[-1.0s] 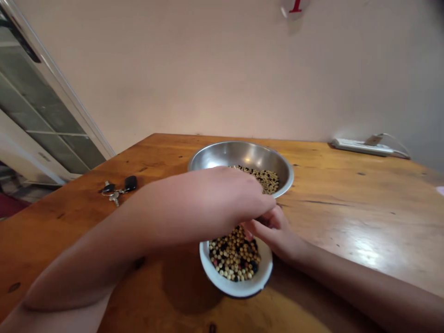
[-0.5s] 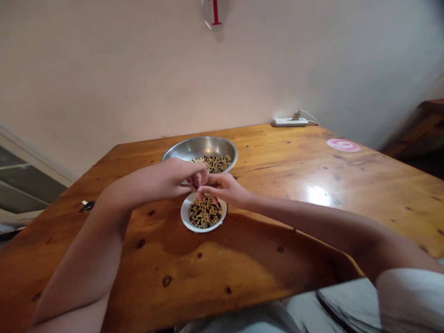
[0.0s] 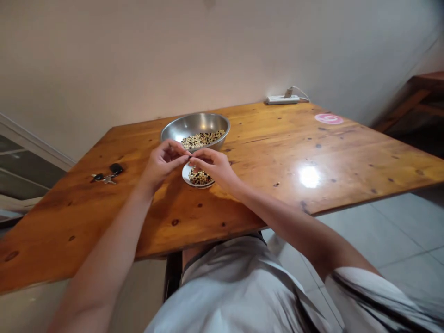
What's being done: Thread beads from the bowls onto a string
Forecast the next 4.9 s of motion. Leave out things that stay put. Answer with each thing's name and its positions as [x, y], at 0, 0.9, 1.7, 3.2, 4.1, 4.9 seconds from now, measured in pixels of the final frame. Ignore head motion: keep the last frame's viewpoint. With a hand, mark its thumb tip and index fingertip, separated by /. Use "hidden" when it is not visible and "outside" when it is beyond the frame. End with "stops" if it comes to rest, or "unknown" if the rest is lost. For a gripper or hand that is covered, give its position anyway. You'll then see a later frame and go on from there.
thin clear string: [190, 156] [184, 158] [184, 158] [197, 162] [193, 164] [199, 158]
left hand: [189, 155]/[181, 149] [179, 159]/[164, 161] [175, 158]/[162, 161] [196, 164]/[187, 163] [191, 165]/[186, 165] [198, 127]/[197, 125]
right hand: [189, 156]/[190, 156] [194, 167]/[194, 167] [200, 167]/[200, 168] [201, 166]/[201, 167] [196, 165]/[196, 165] [198, 158]/[199, 158]

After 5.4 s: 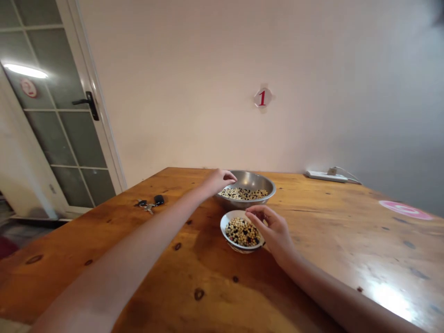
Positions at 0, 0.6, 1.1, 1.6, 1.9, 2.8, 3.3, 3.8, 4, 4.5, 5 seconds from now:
thin clear string: [246, 212] [244, 221] [244, 222] [243, 223] [241, 221] [240, 217] [239, 218] [242, 215] [248, 215] [246, 213] [240, 218]
small yellow bead: [235, 181] [234, 208] [239, 218] [238, 219] [239, 219] [240, 216] [239, 218] hidden hidden hidden hidden
left hand: [236, 181]/[237, 181] [236, 212]/[234, 205] [242, 220]/[241, 213] [242, 221]/[243, 216] [240, 221]/[243, 213] [239, 217]/[241, 213] [240, 217]/[241, 216] [234, 212]/[235, 209] [229, 206]/[229, 204] [229, 207]/[229, 205] [238, 220]/[238, 218]
right hand: [247, 213]/[247, 215] [246, 222]/[249, 232] [244, 224]/[249, 235] [245, 225]/[251, 236] [242, 224]/[244, 230] [241, 222]/[240, 222] [240, 220]/[241, 218] [247, 218]/[247, 219] [250, 218]/[249, 217] [251, 217]/[250, 215] [244, 222]/[242, 222]

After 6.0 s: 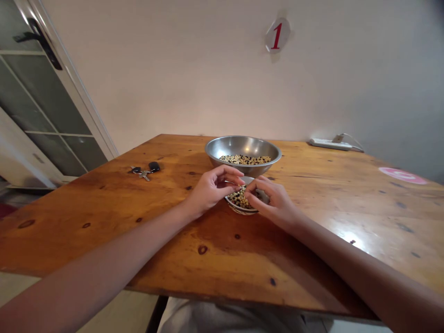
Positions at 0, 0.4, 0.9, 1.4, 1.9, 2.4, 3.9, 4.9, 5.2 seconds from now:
left hand: [242, 188]/[241, 177] [242, 190]/[242, 175] [243, 193]/[243, 168] [242, 185]/[238, 169] [229, 169]/[221, 155] [233, 174]/[230, 162] [229, 188]/[227, 173] [230, 188]/[227, 176] [232, 194]/[230, 181]
right hand: [246, 193]/[249, 201] [246, 193]/[250, 202] [245, 193]/[248, 201] [244, 191]/[243, 192] [246, 189]/[244, 187] [246, 187]/[244, 190] [246, 194]/[249, 201] [246, 194]/[249, 202] [243, 196]/[245, 202]

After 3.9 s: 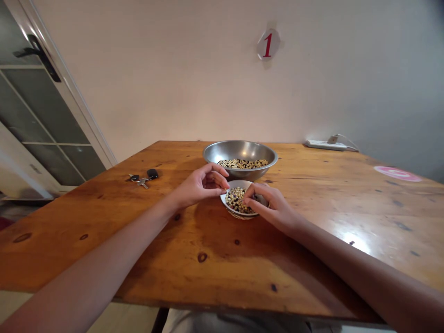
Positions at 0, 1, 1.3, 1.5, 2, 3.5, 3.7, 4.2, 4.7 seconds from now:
thin clear string: [242, 199] [243, 199] [240, 198] [238, 196] [237, 191] [243, 189] [243, 189] [245, 189] [248, 192]
left hand: [227, 194]/[224, 178] [228, 194]/[224, 181] [230, 199]/[228, 187] [235, 202]/[233, 188] [232, 190]/[229, 190] [243, 168]/[234, 170] [244, 162]/[235, 169] [237, 177]/[238, 173] [237, 183]/[238, 178]
right hand: [244, 198]/[248, 206] [244, 199]/[248, 206] [242, 201]/[244, 206] [240, 199]/[241, 204] [241, 195]/[238, 191] [246, 190]/[247, 195] [246, 190]/[246, 195] [247, 189]/[249, 195] [250, 192]/[254, 198]

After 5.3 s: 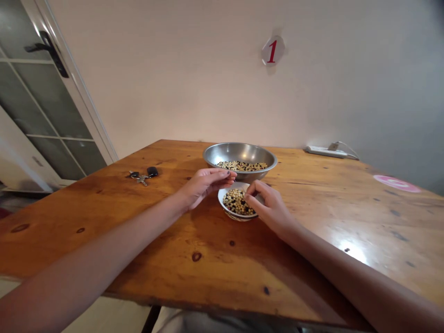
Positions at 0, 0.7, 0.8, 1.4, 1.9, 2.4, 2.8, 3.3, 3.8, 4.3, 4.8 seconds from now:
small black bead: [231, 174] [232, 174] [232, 175] [238, 183] hidden hidden hidden hidden hidden hidden hidden
small yellow bead: hidden hidden hidden hidden hidden hidden hidden hidden [238, 163] [231, 183] [231, 184]
left hand: [231, 174]/[235, 175] [232, 175]/[237, 176] [232, 176]/[238, 176] [239, 183]/[247, 181] [241, 186]/[251, 182] [245, 168]/[234, 174] [240, 172]/[232, 175] [233, 166]/[238, 164] [238, 165]/[242, 160] [231, 183]/[232, 177] [231, 184]/[233, 180]
right hand: [246, 195]/[250, 202] [246, 194]/[250, 201] [246, 194]/[250, 202] [243, 193]/[246, 198] [244, 192]/[244, 195] [243, 192]/[245, 196] [244, 192]/[245, 196] [244, 191]/[245, 197] [244, 192]/[245, 196] [243, 198]/[245, 203] [242, 198]/[247, 207]

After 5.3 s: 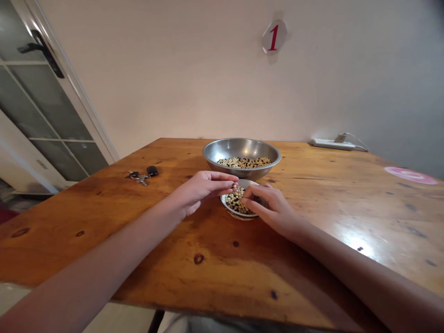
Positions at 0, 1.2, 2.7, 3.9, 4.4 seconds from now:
left hand: [235, 186]/[238, 180] [241, 190]/[245, 185] [244, 189]/[245, 183] [244, 190]/[249, 186] [242, 188]/[244, 185]

